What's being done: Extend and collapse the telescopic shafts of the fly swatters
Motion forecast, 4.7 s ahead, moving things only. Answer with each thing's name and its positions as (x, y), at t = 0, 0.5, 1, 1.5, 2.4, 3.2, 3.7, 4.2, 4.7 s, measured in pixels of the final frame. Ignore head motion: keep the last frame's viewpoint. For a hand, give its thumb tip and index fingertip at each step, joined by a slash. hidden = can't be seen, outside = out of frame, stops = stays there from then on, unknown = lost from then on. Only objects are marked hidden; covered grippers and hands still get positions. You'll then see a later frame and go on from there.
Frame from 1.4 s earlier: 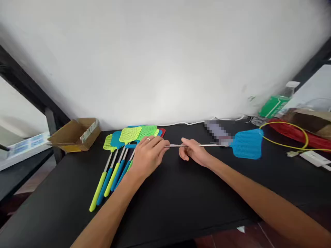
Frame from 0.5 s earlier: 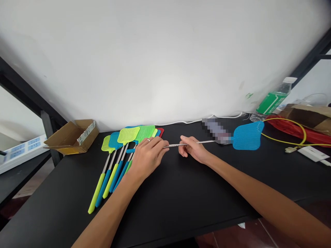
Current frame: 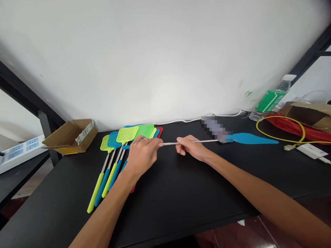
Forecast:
blue telescopic fly swatter: (195, 142) (194, 142) (195, 142) (190, 136) (183, 136) (186, 137) (185, 136) (186, 133) (187, 130)
left hand: (159, 142)/(162, 144) (167, 147)/(167, 146) (165, 144)/(164, 146) (159, 140)/(156, 137) (161, 144)/(159, 143) (161, 147)/(158, 147) (162, 146)/(159, 145) (162, 145)/(165, 140) (160, 137)/(153, 130)
right hand: (177, 138)/(178, 153) (179, 136)/(180, 153) (177, 138)/(179, 155) (182, 131)/(179, 143) (182, 129)/(180, 138) (181, 135)/(180, 139) (182, 133)/(181, 139) (184, 129)/(179, 136) (189, 125)/(183, 128)

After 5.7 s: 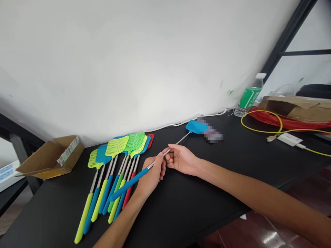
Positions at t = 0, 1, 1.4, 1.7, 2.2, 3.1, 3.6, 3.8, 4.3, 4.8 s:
blue telescopic fly swatter: (172, 148) (181, 151) (184, 153) (183, 154) (186, 155) (187, 158) (182, 155) stops
left hand: (164, 152)/(164, 170) (157, 156)/(158, 165) (168, 159)/(168, 173) (164, 158)/(162, 174) (162, 155)/(158, 172) (161, 154)/(159, 170) (164, 157)/(162, 170) (162, 154)/(159, 169) (160, 154)/(159, 167) (164, 156)/(162, 170)
right hand: (168, 146)/(165, 151) (167, 144)/(164, 158) (163, 154)/(171, 172) (162, 154)/(170, 172) (161, 154)/(167, 170) (165, 158)/(168, 169) (165, 152)/(172, 172) (164, 152)/(169, 170) (166, 152)/(167, 165) (164, 152)/(170, 172)

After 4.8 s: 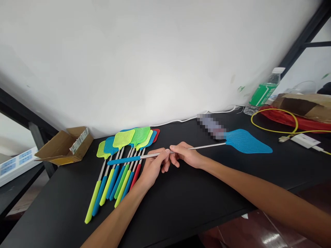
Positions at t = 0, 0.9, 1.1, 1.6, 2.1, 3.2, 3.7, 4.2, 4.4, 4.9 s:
blue telescopic fly swatter: (187, 149) (186, 148) (185, 148) (188, 148) (189, 148) (189, 149) (189, 149) (192, 148) (190, 148) (193, 152)
left hand: (169, 150)/(167, 164) (173, 154)/(170, 159) (170, 151)/(170, 161) (165, 146)/(163, 161) (171, 152)/(170, 158) (170, 152)/(168, 157) (165, 147)/(162, 161) (171, 152)/(170, 157) (172, 154)/(170, 156) (164, 145)/(163, 162)
right hand: (169, 147)/(174, 166) (172, 142)/(174, 162) (170, 144)/(177, 165) (170, 145)/(170, 160) (172, 143)/(174, 164) (172, 144)/(173, 162) (169, 145)/(170, 163) (172, 144)/(173, 162) (171, 145)/(174, 164) (168, 148)/(169, 164)

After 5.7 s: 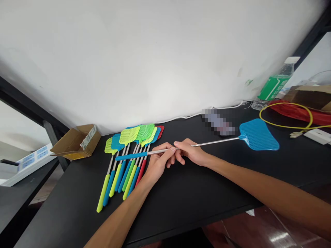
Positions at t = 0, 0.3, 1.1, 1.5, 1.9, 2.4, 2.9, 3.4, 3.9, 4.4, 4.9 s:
blue telescopic fly swatter: (197, 145) (197, 146) (197, 145) (199, 147) (200, 144) (196, 144) (197, 144) (200, 144) (199, 144) (200, 157) (204, 146)
left hand: (175, 148)/(176, 157) (171, 144)/(168, 158) (175, 149)/(175, 154) (170, 142)/(168, 157) (169, 145)/(173, 154) (175, 151)/(174, 146) (169, 143)/(169, 158) (172, 145)/(172, 150) (171, 145)/(171, 154) (165, 140)/(161, 158) (172, 146)/(174, 152)
right hand: (174, 143)/(180, 163) (173, 142)/(176, 160) (175, 140)/(179, 161) (173, 141)/(175, 159) (177, 141)/(178, 157) (175, 139)/(179, 160) (174, 141)/(175, 158) (178, 139)/(177, 156) (175, 140)/(177, 159) (173, 150)/(173, 158) (178, 140)/(179, 160)

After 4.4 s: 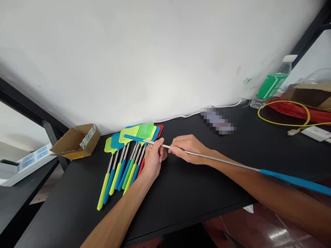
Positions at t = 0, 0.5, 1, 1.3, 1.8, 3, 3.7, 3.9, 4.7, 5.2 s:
blue telescopic fly swatter: (199, 155) (202, 144) (201, 144) (202, 158) (202, 159) (200, 162) (204, 156) (203, 155) (206, 160) (204, 145)
left hand: (164, 138)/(160, 156) (171, 144)/(173, 150) (168, 141)/(170, 153) (167, 140)/(166, 155) (169, 141)/(168, 155) (169, 143)/(166, 159) (178, 153)/(175, 162) (176, 150)/(170, 164) (173, 146)/(165, 160) (177, 149)/(174, 153)
right hand: (172, 148)/(172, 155) (177, 138)/(177, 158) (173, 139)/(180, 161) (172, 146)/(177, 161) (173, 150)/(178, 162) (171, 155)/(179, 168) (173, 150)/(181, 170) (173, 149)/(181, 170) (173, 152)/(176, 164) (176, 141)/(181, 160)

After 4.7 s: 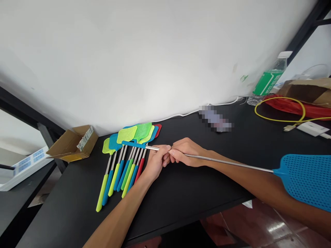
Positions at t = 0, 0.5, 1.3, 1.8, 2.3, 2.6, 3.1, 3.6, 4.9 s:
blue telescopic fly swatter: (204, 158) (201, 143) (203, 152) (206, 160) (204, 159) (205, 146) (195, 142) (195, 143) (199, 144)
left hand: (170, 145)/(164, 159) (174, 148)/(172, 152) (169, 143)/(165, 157) (167, 144)/(161, 156) (166, 142)/(160, 156) (171, 145)/(171, 156) (175, 147)/(173, 158) (171, 144)/(173, 159) (177, 150)/(176, 155)
right hand: (171, 152)/(175, 163) (174, 140)/(179, 159) (171, 147)/(176, 163) (171, 153)/(179, 156) (171, 152)/(177, 157) (171, 145)/(177, 160) (170, 143)/(178, 162) (170, 143)/(173, 160) (171, 143)/(179, 165)

